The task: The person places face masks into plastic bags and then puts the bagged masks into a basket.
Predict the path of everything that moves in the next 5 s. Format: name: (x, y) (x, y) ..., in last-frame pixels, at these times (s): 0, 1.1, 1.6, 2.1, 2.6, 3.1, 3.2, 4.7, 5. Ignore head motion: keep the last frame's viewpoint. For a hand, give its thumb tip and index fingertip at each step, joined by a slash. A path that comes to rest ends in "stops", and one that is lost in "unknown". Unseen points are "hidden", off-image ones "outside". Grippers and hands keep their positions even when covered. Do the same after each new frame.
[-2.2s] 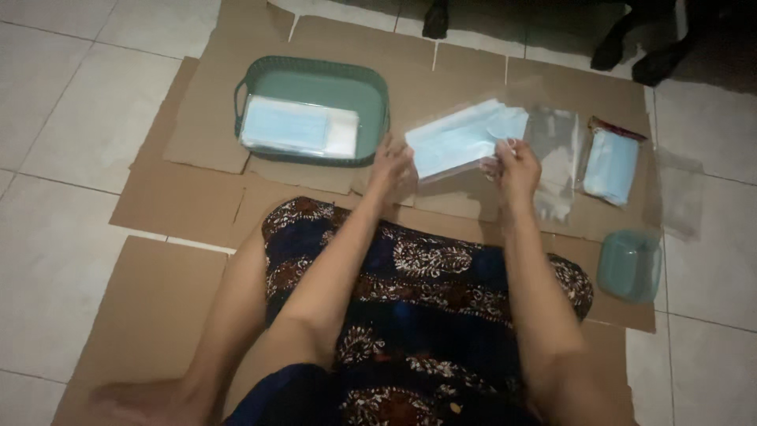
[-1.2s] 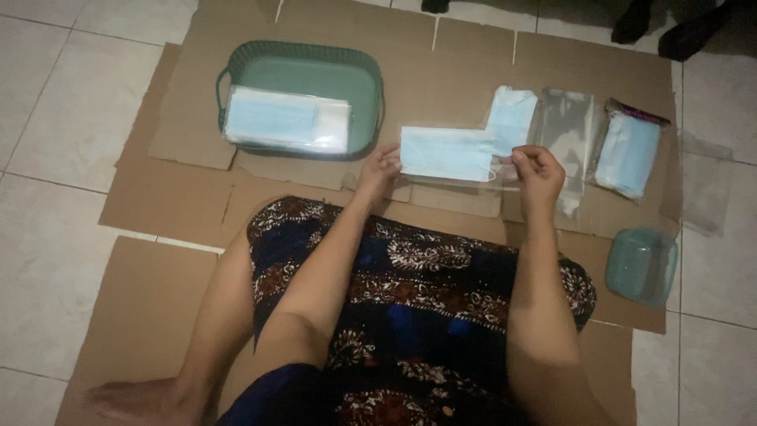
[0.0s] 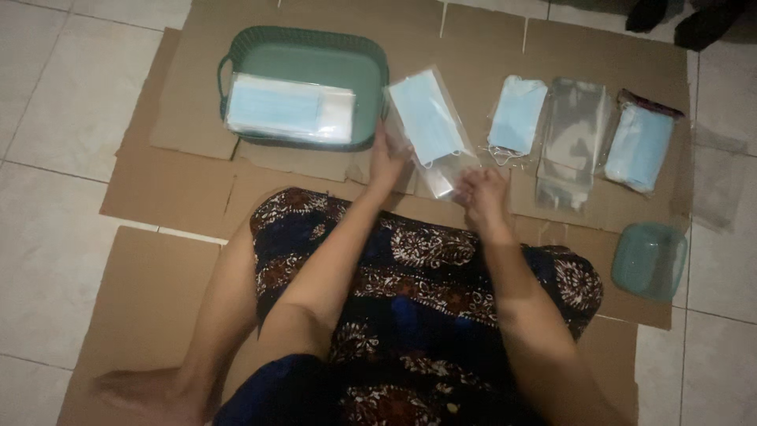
blue face mask in clear plastic bag: (433, 130) (423, 142) (419, 142) (420, 140) (418, 138) stops
left hand: (412, 143)/(380, 116) (423, 178)/(426, 173) (420, 174)/(421, 174) (407, 161)/(414, 146) (404, 160)/(406, 140) (402, 164)/(410, 145) (402, 164)/(410, 146) (424, 168)/(414, 155) (421, 170)/(422, 149)
right hand: (466, 169)/(472, 168) (429, 195)/(430, 191) (429, 193)/(423, 183) (430, 196)/(425, 182) (425, 193)/(421, 161) (425, 193)/(420, 158) (424, 192)/(419, 154) (430, 191)/(427, 171) (427, 192)/(431, 186)

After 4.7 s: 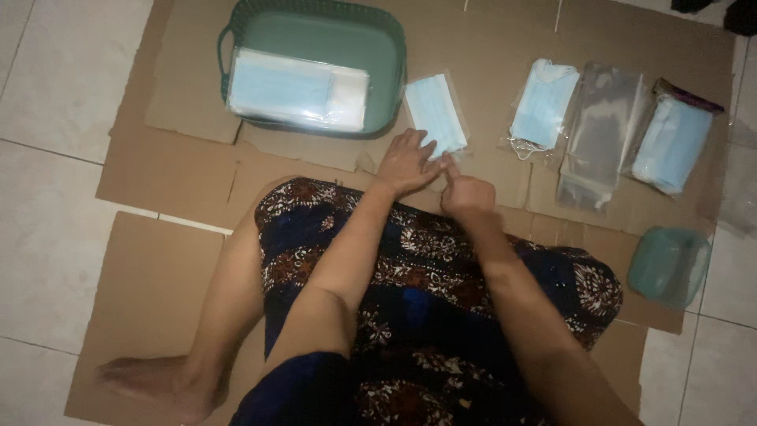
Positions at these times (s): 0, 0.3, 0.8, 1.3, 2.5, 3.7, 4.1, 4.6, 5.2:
blue face mask in clear plastic bag: (439, 124) (439, 124) (439, 123) (442, 123) (582, 147) (595, 199) (565, 160) (570, 111) (474, 134)
left hand: (445, 164)/(434, 147) (441, 164)/(442, 140) (441, 169)/(451, 149) (463, 181)/(453, 134) (527, 182)/(522, 164) (522, 210)/(525, 197) (489, 178)/(496, 163) (450, 134)/(444, 102) (423, 104)/(440, 100)
right hand: (449, 187)/(446, 163) (446, 188)/(450, 180) (442, 186)/(449, 168) (454, 179)/(450, 160) (671, 137)/(664, 125) (749, 150)/(728, 176) (702, 129)/(695, 127) (735, 93)/(735, 98) (514, 199)/(506, 205)

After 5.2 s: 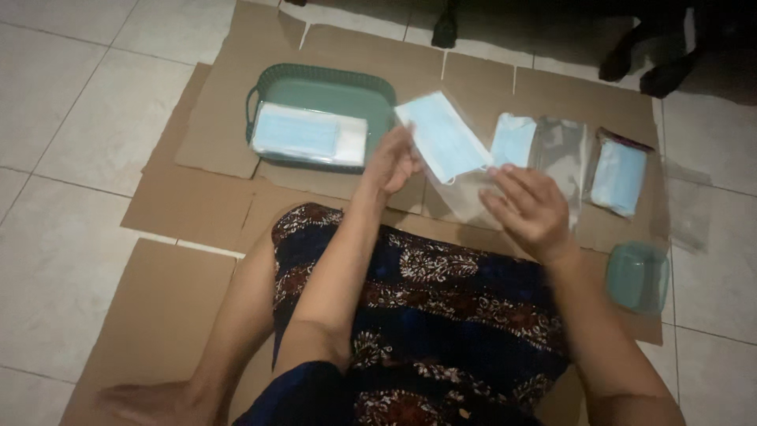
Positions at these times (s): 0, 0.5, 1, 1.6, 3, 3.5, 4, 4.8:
blue face mask in clear plastic bag: (454, 150) (423, 131) (380, 123) (307, 131) (313, 133) stops
left hand: (415, 122)/(427, 122) (403, 128)/(380, 112) (323, 132)/(314, 119) (255, 140)/(241, 137) (282, 146)/(260, 143) (286, 149)/(255, 142) (401, 176)/(411, 164) (429, 199)/(437, 194)
right hand: (489, 189)/(483, 194) (474, 171)/(478, 157) (435, 137)/(434, 133) (351, 134)/(348, 132) (289, 151)/(294, 136) (445, 172)/(443, 150) (564, 205)/(565, 195) (553, 199)/(554, 202)

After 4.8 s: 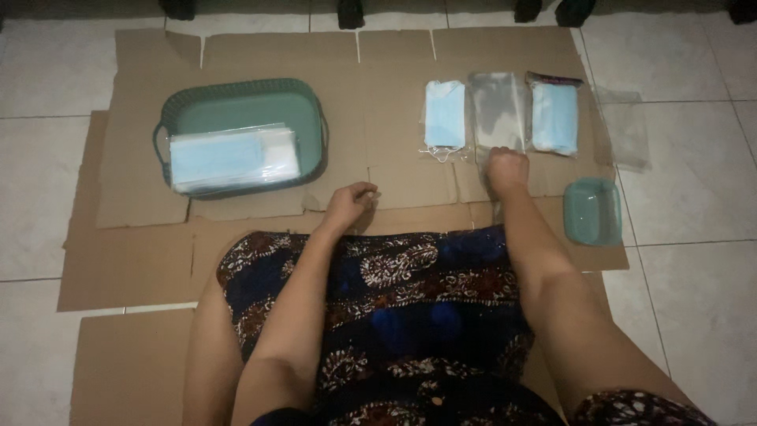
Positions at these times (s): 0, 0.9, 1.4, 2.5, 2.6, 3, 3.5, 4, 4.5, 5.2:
empty clear plastic bag: (498, 118) (490, 149) (361, 148) stops
loose blue face mask: (445, 115) (445, 115) (445, 115) (445, 115) (445, 115) (441, 107) (443, 113) (449, 122) (430, 123) (400, 193)
left hand: (367, 197)/(375, 189) (392, 176)/(414, 192) (348, 161)/(358, 151) (352, 179)/(334, 160) (342, 165)/(336, 163) (357, 184)/(338, 163) (356, 186)/(341, 168) (352, 177)/(335, 161) (358, 147)/(387, 151) (393, 183)/(393, 168)
right hand: (495, 158)/(498, 162) (515, 173)/(506, 143) (400, 159)/(409, 153) (432, 154)/(434, 138) (433, 150)/(433, 135) (443, 143)/(443, 140) (441, 146)/(446, 146) (475, 137)/(473, 131) (460, 133)/(451, 130) (413, 166)/(415, 154)

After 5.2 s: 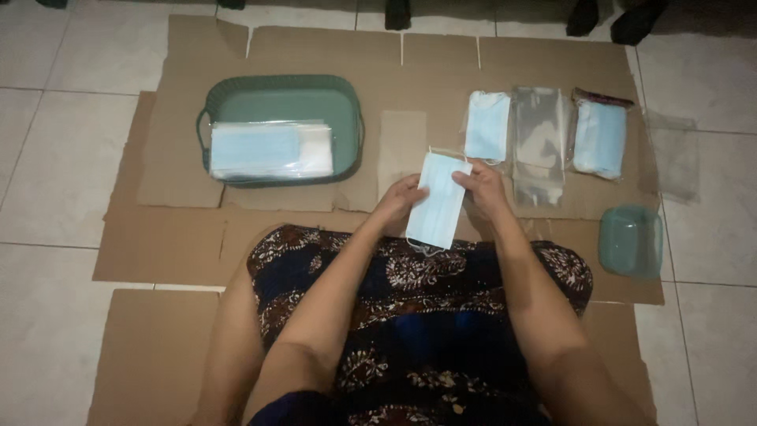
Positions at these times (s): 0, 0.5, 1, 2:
left hand: (432, 189)/(432, 174) (414, 189)/(416, 156) (418, 180)/(420, 165) (415, 180)/(405, 159)
right hand: (453, 174)/(456, 161) (442, 184)/(438, 174) (439, 174)/(446, 168) (451, 180)/(454, 178)

